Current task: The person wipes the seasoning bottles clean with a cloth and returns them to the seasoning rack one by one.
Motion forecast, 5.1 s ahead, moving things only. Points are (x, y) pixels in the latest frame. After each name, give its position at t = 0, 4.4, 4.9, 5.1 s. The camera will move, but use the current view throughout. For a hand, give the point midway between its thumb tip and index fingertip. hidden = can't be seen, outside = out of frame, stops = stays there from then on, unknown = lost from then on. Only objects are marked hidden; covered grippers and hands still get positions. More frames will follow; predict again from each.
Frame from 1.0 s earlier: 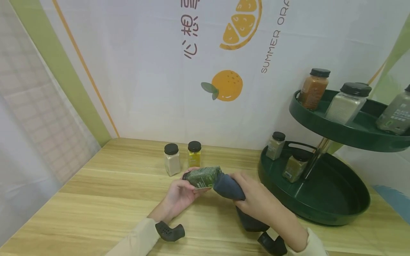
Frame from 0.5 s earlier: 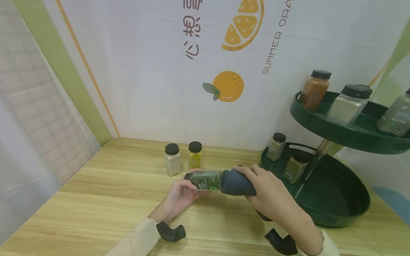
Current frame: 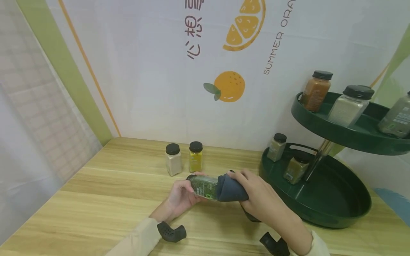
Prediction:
green herb seasoning jar: (206, 187) (290, 177) (306, 183) (306, 183)
dark blue cloth: (234, 190) (251, 203) stops
left hand: (197, 184) (276, 172) (242, 162) (210, 153)

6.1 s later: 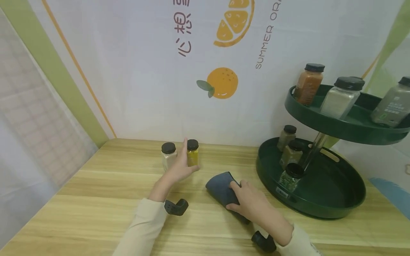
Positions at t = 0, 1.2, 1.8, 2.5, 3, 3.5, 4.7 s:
yellow seasoning jar: (193, 154) (199, 169) (215, 186) (218, 197) (219, 194) (218, 195) (216, 190)
dark blue cloth: (226, 191) (231, 205) (237, 172) (240, 183) (247, 171) (240, 178) (231, 175)
left hand: (189, 151) (197, 169) (216, 191) (220, 197) (221, 200) (220, 195) (219, 193)
right hand: (226, 199) (232, 204) (232, 167) (231, 178) (241, 171) (233, 179) (228, 175)

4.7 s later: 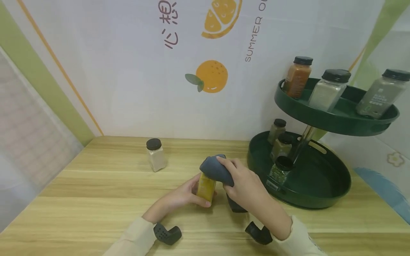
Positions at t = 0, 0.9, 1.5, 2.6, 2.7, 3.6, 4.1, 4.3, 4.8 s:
dark blue cloth: (219, 171) (232, 170) (226, 166) (240, 164) (236, 164) (235, 168) (225, 171) (229, 171) (240, 169)
left hand: (210, 189) (209, 191) (210, 191) (209, 195) (210, 195) (210, 199) (211, 194) stops
right hand: (219, 171) (231, 169) (227, 165) (239, 163) (234, 163) (235, 167) (225, 169) (227, 169) (240, 167)

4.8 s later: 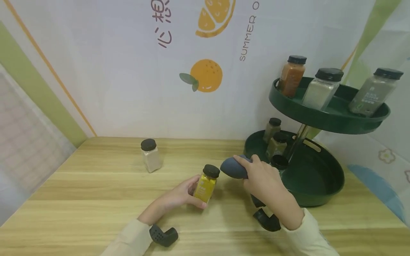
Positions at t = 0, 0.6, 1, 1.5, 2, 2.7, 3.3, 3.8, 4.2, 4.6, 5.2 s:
dark blue cloth: (235, 169) (225, 170) (232, 169) (219, 169) (221, 171) (233, 171) (223, 171) (229, 171) (233, 167) (220, 170) (230, 169)
right hand: (236, 167) (222, 168) (231, 169) (221, 168) (220, 172) (235, 171) (221, 171) (228, 172) (233, 167) (220, 168) (230, 170)

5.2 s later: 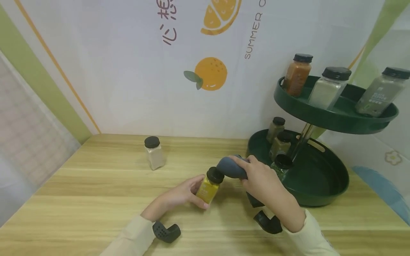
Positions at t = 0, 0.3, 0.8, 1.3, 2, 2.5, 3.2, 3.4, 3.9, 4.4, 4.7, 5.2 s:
yellow seasoning jar: (209, 186) (210, 186) (210, 193) (214, 192) (201, 173) (199, 180) (197, 179) (197, 177) (198, 182) (198, 180) (200, 181) (203, 184)
dark blue cloth: (233, 168) (234, 163) (222, 176) (230, 175) (232, 169) (217, 175) (233, 186) (229, 172) (219, 183) (229, 188) (227, 178) (219, 176)
left hand: (208, 193) (209, 192) (213, 193) (212, 199) (202, 179) (207, 188) (202, 185) (203, 183) (206, 190) (203, 185) (206, 188) (206, 188)
right hand: (233, 169) (234, 164) (220, 175) (227, 173) (232, 168) (215, 173) (233, 184) (229, 174) (219, 183) (230, 187) (226, 177) (217, 177)

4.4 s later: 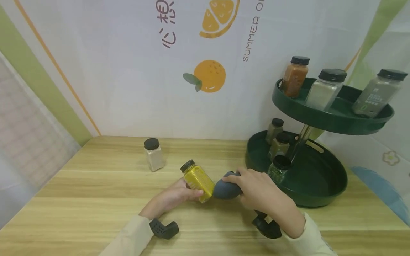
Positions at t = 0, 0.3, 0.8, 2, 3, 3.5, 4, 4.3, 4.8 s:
yellow seasoning jar: (197, 181) (200, 182) (202, 185) (204, 184) (195, 174) (198, 184) (198, 183) (189, 171) (201, 183)
dark blue cloth: (228, 188) (226, 179) (218, 177) (223, 174) (228, 181) (221, 174) (213, 180) (221, 173) (214, 177)
left hand: (203, 186) (206, 188) (205, 189) (205, 187) (196, 174) (200, 183) (200, 185) (192, 173) (204, 186)
right hand: (230, 188) (226, 177) (216, 178) (223, 174) (227, 181) (220, 175) (212, 181) (221, 173) (213, 178)

